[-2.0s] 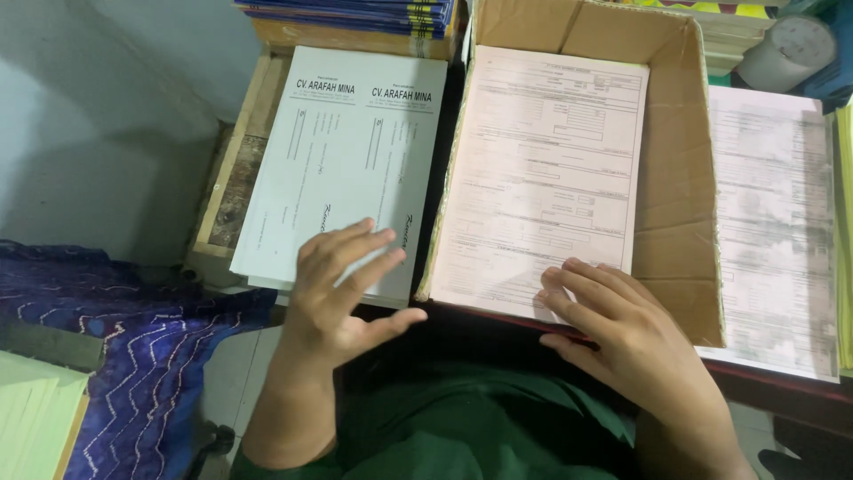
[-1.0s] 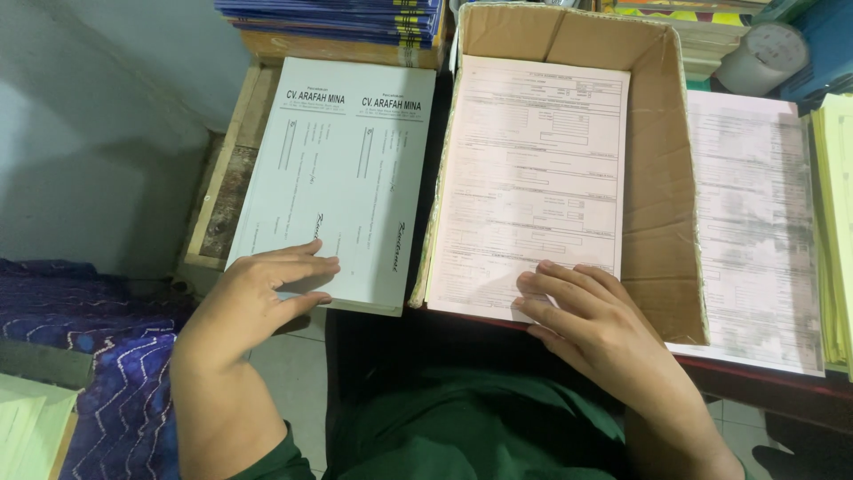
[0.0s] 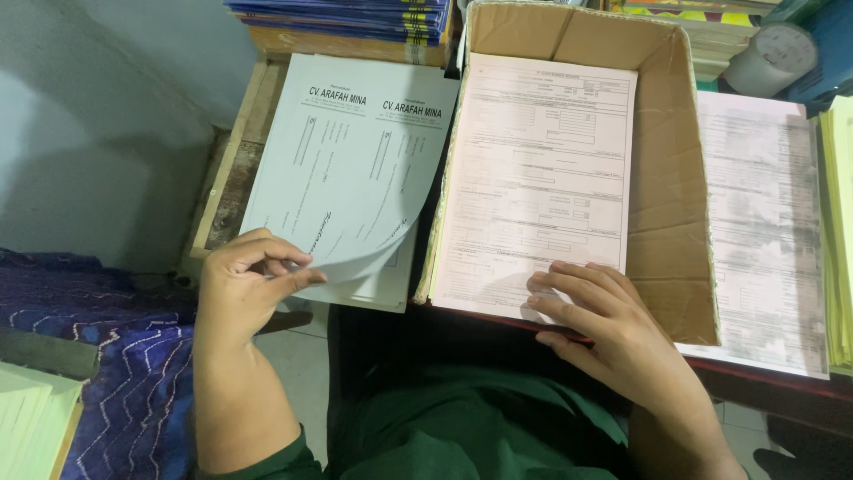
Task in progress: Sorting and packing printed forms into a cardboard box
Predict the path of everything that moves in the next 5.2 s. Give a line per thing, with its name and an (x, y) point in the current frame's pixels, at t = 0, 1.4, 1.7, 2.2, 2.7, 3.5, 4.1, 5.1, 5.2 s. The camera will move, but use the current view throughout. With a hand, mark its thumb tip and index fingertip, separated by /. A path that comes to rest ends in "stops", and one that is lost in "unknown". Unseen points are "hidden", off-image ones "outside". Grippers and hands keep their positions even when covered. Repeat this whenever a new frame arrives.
white CV. Arafah Mina receipt sheet: (355, 173) (415, 169) (517, 191) (558, 197) (563, 187) stops
left hand: (322, 274)/(307, 265) (409, 306)/(396, 322) (551, 343)/(549, 355) (540, 313)/(541, 323) (493, 330)/(448, 294) (522, 315)/(468, 247) (541, 326)/(512, 252) (549, 322)/(525, 253) (550, 322)/(526, 253)
right hand: (540, 337)/(529, 305) (553, 343)/(543, 309) (595, 344)/(647, 350) (670, 314)/(657, 327) (663, 347)/(779, 311) (633, 348)/(797, 301) (803, 342)/(841, 284) outside outside

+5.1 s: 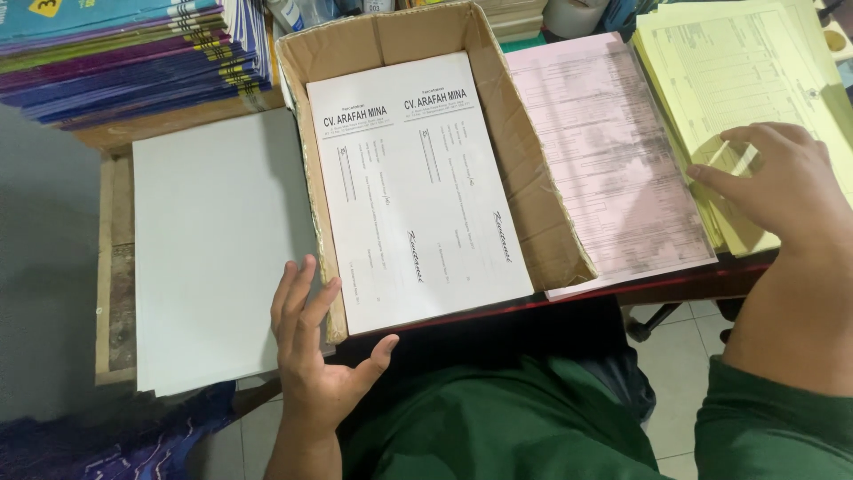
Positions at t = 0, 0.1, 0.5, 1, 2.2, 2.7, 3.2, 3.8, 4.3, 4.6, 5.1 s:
yellow printed form: (744, 107) (744, 107) (744, 107) (744, 107) (756, 108) (787, 99) (589, 187) (387, 264) (407, 265) (367, 260) (355, 247)
left hand: (394, 334)/(337, 284) (394, 334)/(337, 284) (394, 330)/(338, 282) (392, 332)/(336, 282) (390, 330)/(336, 280) (388, 332)/(331, 283) (401, 333)/(383, 339) (385, 350)/(404, 349) (351, 330)/(367, 339) (387, 379)/(394, 372) (340, 351)/(350, 368)
right hand: (694, 168)/(730, 133) (695, 171)/(730, 134) (689, 177)/(726, 143) (698, 200)/(743, 152) (739, 174)/(741, 171) (765, 175)/(767, 167) (544, 316)/(530, 302) (493, 334)/(483, 322) (523, 341)/(520, 350) (483, 364)/(468, 356) (470, 354)/(463, 348)

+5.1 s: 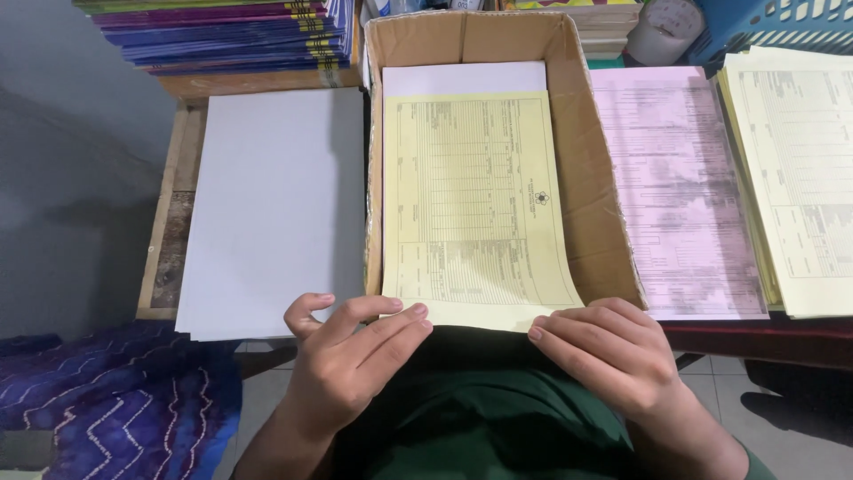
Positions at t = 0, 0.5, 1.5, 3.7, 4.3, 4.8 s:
yellow printed form: (475, 208) (474, 193) (442, 58) stops
smudged pink printed form: (672, 189) (672, 189) (672, 189) (669, 261) (561, 199) (516, 210)
left hand: (417, 310)/(425, 328) (434, 330)/(407, 310) (411, 319)/(399, 302) (464, 311)/(464, 305) (542, 399)/(557, 383) (467, 322)/(466, 323)
right hand: (542, 339)/(535, 332) (526, 322)/(519, 316) (643, 322)/(650, 274) (706, 303)/(780, 360) (575, 362)/(627, 284) (617, 302)/(649, 248)

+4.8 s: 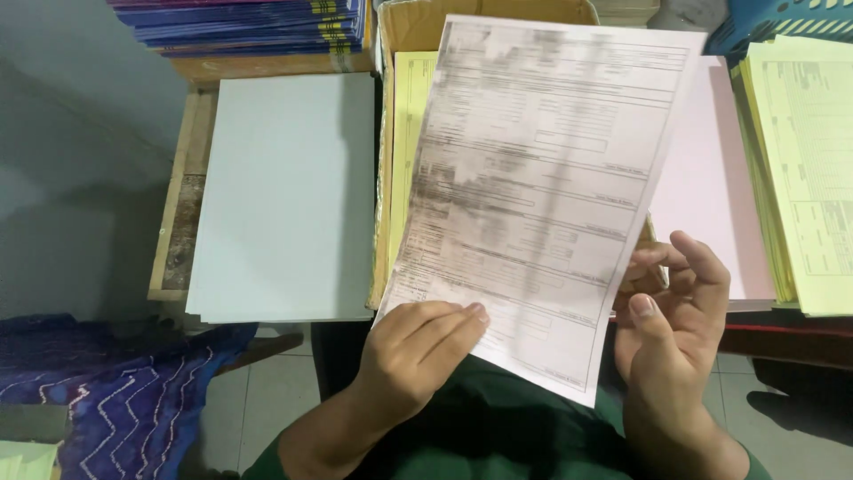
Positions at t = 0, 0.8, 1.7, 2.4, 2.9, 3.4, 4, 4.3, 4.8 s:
smudged pink printed form: (540, 200) (478, 203) (479, 159) (479, 159) (474, 159) (443, 167) stops
left hand: (484, 315)/(484, 316) (477, 303)/(485, 306) (445, 331)/(426, 314) (443, 295)/(370, 209) (430, 292)/(371, 225) (373, 304)/(328, 237) (316, 325)/(316, 285) (314, 327)/(313, 277) (280, 295)/(294, 263)
right hand: (640, 298)/(678, 243) (550, 304)/(548, 311) (661, 301)/(710, 293) (533, 293)/(664, 212) (540, 302)/(651, 214) (613, 284)/(688, 240) (617, 279)/(676, 231) (620, 273)/(678, 229) (621, 273)/(676, 226)

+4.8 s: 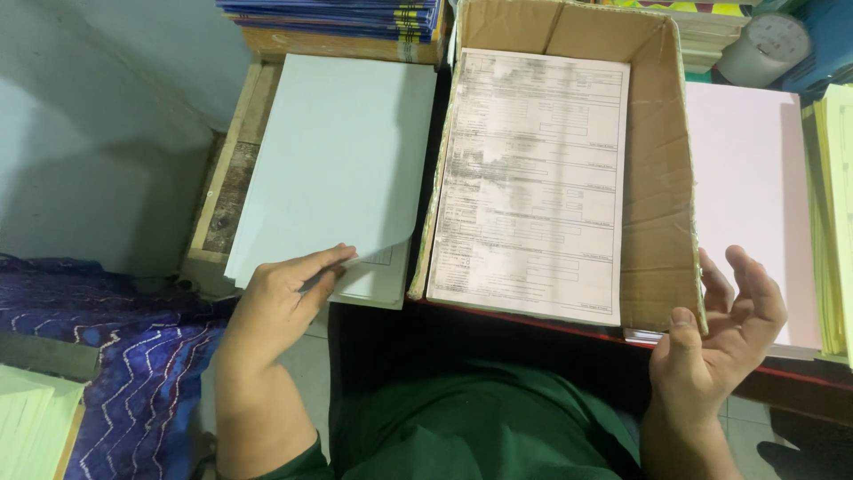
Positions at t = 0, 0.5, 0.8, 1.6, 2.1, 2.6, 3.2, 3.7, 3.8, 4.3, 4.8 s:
blank white sheet: (339, 167) (253, 138) (438, 180) (556, 239) (559, 200) (558, 185) (573, 179) stops
left hand: (334, 278)/(351, 250) (202, 243)/(220, 270) (497, 317)/(494, 320) (609, 338)/(620, 332) (591, 354)/(613, 329) (566, 331)/(572, 298) (565, 323)/(573, 282) stops
right hand: (685, 308)/(754, 270) (690, 309)/(756, 270) (690, 313)/(755, 273) (695, 325)/(754, 281) (694, 319)/(752, 276) (712, 324)/(772, 278) outside outside outside outside outside

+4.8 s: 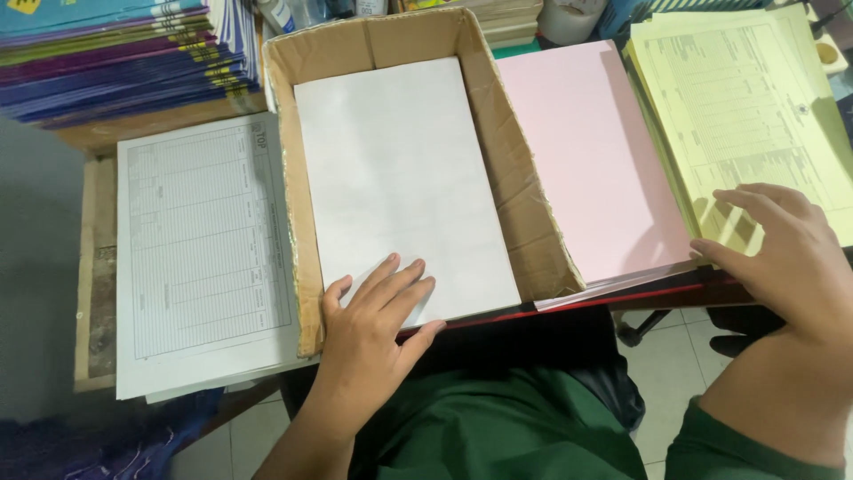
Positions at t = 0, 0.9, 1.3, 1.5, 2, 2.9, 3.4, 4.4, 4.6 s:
second yellow printed form: (738, 127) (738, 127) (738, 127) (738, 127) (738, 127) (738, 127) (750, 123) (759, 116) (766, 113)
right hand: (693, 242)/(719, 195) (708, 241)/(729, 209) (729, 245)/(748, 209) (716, 249)/(740, 209) (713, 242)/(731, 208) (727, 238)/(739, 215) (720, 249)/(735, 222) (742, 226)/(763, 230) (723, 232)/(740, 226)

